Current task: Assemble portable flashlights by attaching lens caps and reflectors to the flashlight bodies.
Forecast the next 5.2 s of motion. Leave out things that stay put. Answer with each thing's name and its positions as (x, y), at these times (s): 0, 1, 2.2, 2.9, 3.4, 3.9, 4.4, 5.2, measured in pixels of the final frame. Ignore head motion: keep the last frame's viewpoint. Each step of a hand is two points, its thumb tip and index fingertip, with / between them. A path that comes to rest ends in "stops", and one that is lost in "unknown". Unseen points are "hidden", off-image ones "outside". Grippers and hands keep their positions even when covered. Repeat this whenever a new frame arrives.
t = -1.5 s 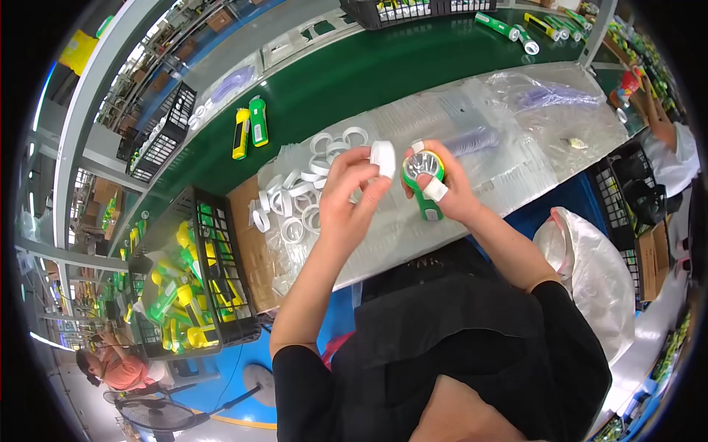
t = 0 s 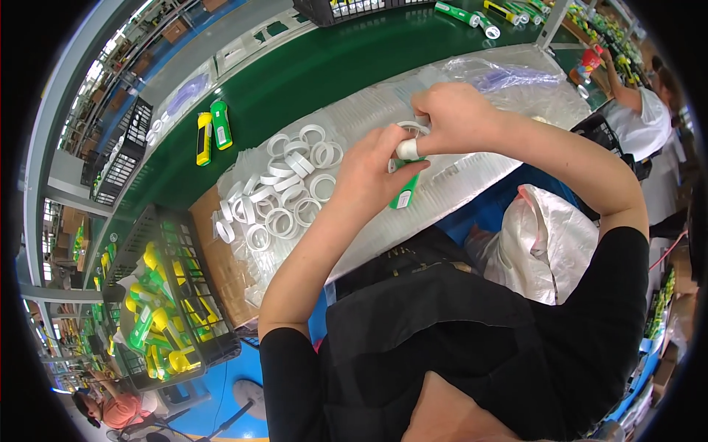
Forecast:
green and yellow flashlight: (406, 182) (400, 164) (446, 3) stops
green and yellow flashlight: (221, 124) (221, 124) (318, 89) (404, 233) (426, 204) (413, 210) (400, 198) (365, 180)
white plastic ring cap: (412, 134) (422, 123) (432, 14) (432, 14) (432, 14) hidden hidden hidden
left hand: (423, 166)/(411, 139) (416, 169)/(372, 87) (330, 127)/(322, 98) (376, 191)/(393, 180) (380, 163)/(369, 135) (385, 193)/(393, 164) (368, 170)/(372, 150) (355, 178)/(341, 152)
right hand: (420, 149)/(431, 120) (429, 148)/(417, 113) (335, 76)/(338, 84) (385, 217)/(369, 200) (426, 169)/(405, 164) (403, 188)/(380, 180) (401, 172)/(378, 163) (345, 171)/(337, 140)

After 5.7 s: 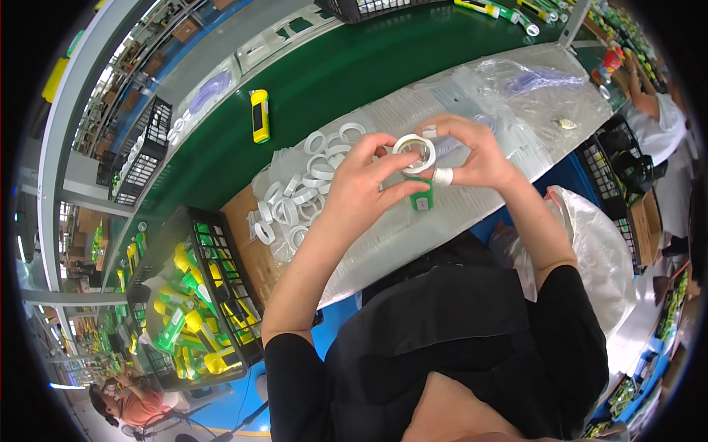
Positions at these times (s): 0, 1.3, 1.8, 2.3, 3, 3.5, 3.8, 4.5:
green and yellow flashlight: (420, 188) (428, 190) (433, 189) (426, 183) (429, 29) (512, 13) stops
green and yellow flashlight: (260, 116) (260, 116) (260, 116) (260, 116) (274, 96) (407, 115) (436, 192) (477, 187)
white plastic ring cap: (414, 154) (438, 150) (440, 147) (445, 139) (442, 42) (501, 17) stops
left hand: (420, 190)/(416, 157) (447, 171)/(443, 147) (445, 172)/(445, 148) (441, 183)/(424, 137) (293, 114)/(270, 99) (408, 153)/(389, 115) (420, 159)/(420, 132) (426, 159)/(415, 133)
right hand: (428, 172)/(423, 129) (449, 176)/(448, 137) (446, 156)/(449, 130) (449, 150)/(436, 123) (446, 37)/(453, 30) (401, 91)/(395, 97) (433, 219)/(405, 190) (472, 159)/(450, 155)

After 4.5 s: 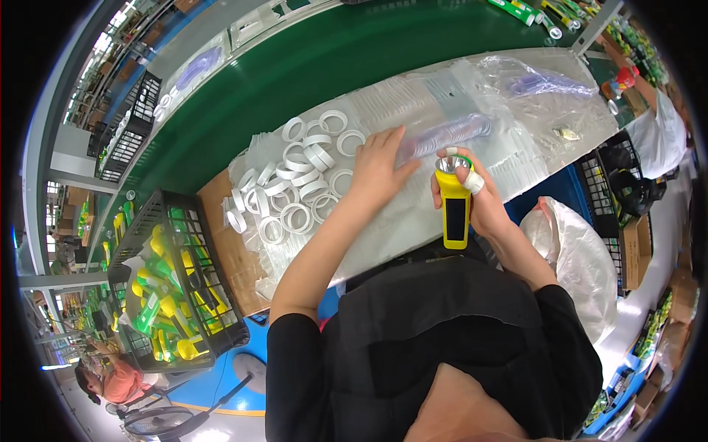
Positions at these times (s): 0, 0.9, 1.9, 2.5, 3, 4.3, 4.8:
green and yellow flashlight: (455, 204) (430, 214) (426, 176) (438, 186) (439, 182) (436, 191) (422, 178)
white plastic ring cap: hidden hidden (401, 139) (440, 138) (450, 142) (444, 139) (460, 143)
left hand: (410, 155)/(400, 126) (415, 191)/(428, 168) (401, 173)/(395, 144) (439, 179)/(444, 139) (451, 174)/(449, 146) (455, 163)/(450, 135) (461, 181)/(447, 108)
right hand: (458, 163)/(435, 154) (412, 191)/(392, 173) (396, 165)/(384, 131) (454, 156)/(438, 122) (478, 144)/(451, 133) (453, 143)/(471, 112) (469, 149)/(460, 117)

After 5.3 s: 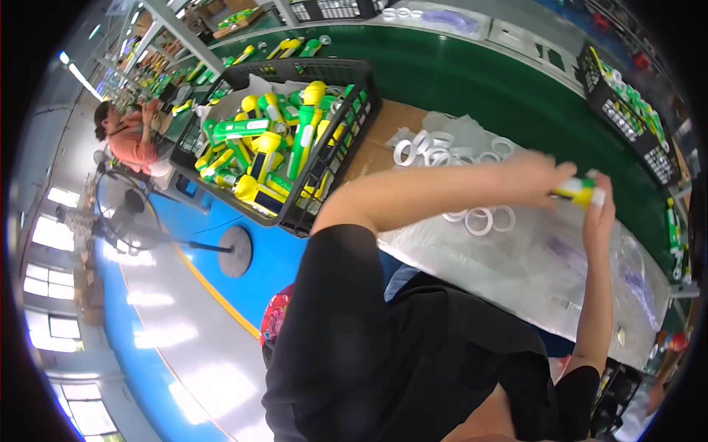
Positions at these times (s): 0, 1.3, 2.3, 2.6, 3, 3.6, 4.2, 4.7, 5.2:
green and yellow flashlight: (573, 191) (664, 217) stops
green and yellow flashlight: hidden (501, 159) (557, 301) (550, 302) (559, 312) (546, 308) (566, 266) (560, 263) (569, 277)
green and yellow flashlight: hidden (479, 103) (582, 221) stops
white plastic ring cap: (597, 197) (670, 239) stops
white plastic ring cap: hidden hidden hidden hidden hidden hidden hidden (575, 229) (587, 257)
left hand: (550, 206)/(565, 169) (480, 171)/(488, 92) (564, 253)/(561, 262) (556, 275)/(568, 262) (542, 252)/(557, 227) (541, 277)/(560, 270) (523, 185)/(537, 165) (548, 245)/(562, 230) (555, 275)/(579, 257)
right hand: (596, 186)/(594, 175) (523, 176)/(521, 150) (534, 287)/(535, 262) (546, 275)/(547, 256) (563, 293)/(561, 274) (535, 279)/(530, 257) (561, 246)/(561, 226) (550, 240)/(560, 218) (573, 272)/(592, 246)

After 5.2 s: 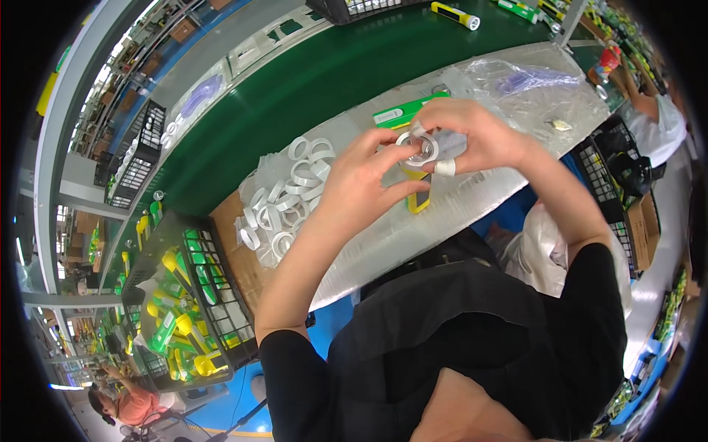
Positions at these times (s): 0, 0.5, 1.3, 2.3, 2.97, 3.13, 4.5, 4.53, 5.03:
green and yellow flashlight: (417, 186) (425, 188) (431, 184) (413, 39) stops
green and yellow flashlight: (407, 112) (407, 112) (407, 112) (433, 113) (441, 232) (441, 234) (435, 240) (434, 240) (416, 204)
white plastic ring cap: (417, 148) (435, 149) (463, 147) (433, 44) stops
left hand: (421, 188)/(419, 152) (443, 177)/(437, 150) (457, 219)/(442, 135) (437, 133)/(420, 96) (425, 192)/(439, 181) (425, 204)/(441, 183) (415, 230)/(428, 204) (415, 231)/(427, 205) (413, 204)/(404, 155)
right hand: (431, 166)/(417, 130) (460, 156)/(447, 143) (455, 173)/(443, 141) (431, 104)/(434, 104) (425, 207)/(404, 192) (425, 202)/(412, 184) (428, 217)/(396, 218) (425, 218)/(394, 217) (412, 223)/(394, 185)

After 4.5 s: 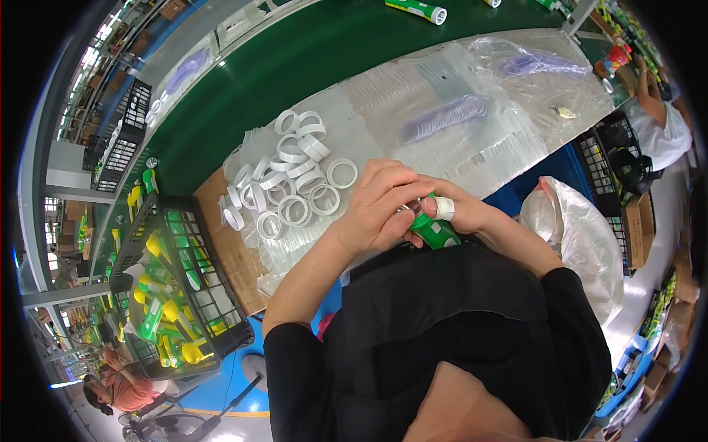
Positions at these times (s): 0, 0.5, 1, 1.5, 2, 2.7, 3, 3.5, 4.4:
green and yellow flashlight: (431, 224) (413, 184) (408, 181) (412, 180) (418, 170) (426, 173) (444, 183) (433, 165) (436, 212)
left hand: (411, 214)/(426, 187) (412, 186)/(403, 130) (426, 184)/(419, 141) (428, 182)/(423, 137) (416, 173)/(399, 116) (378, 154)/(400, 144) (372, 163)/(388, 144) (388, 166)/(376, 142) (425, 179)/(441, 159)
right hand: (423, 202)/(389, 198) (409, 206)/(390, 163) (409, 214)/(388, 160) (413, 209)/(391, 154) (403, 197)/(407, 133) (414, 191)/(419, 144) (416, 194)/(416, 155) (422, 181)/(433, 138) (422, 199)/(408, 168)

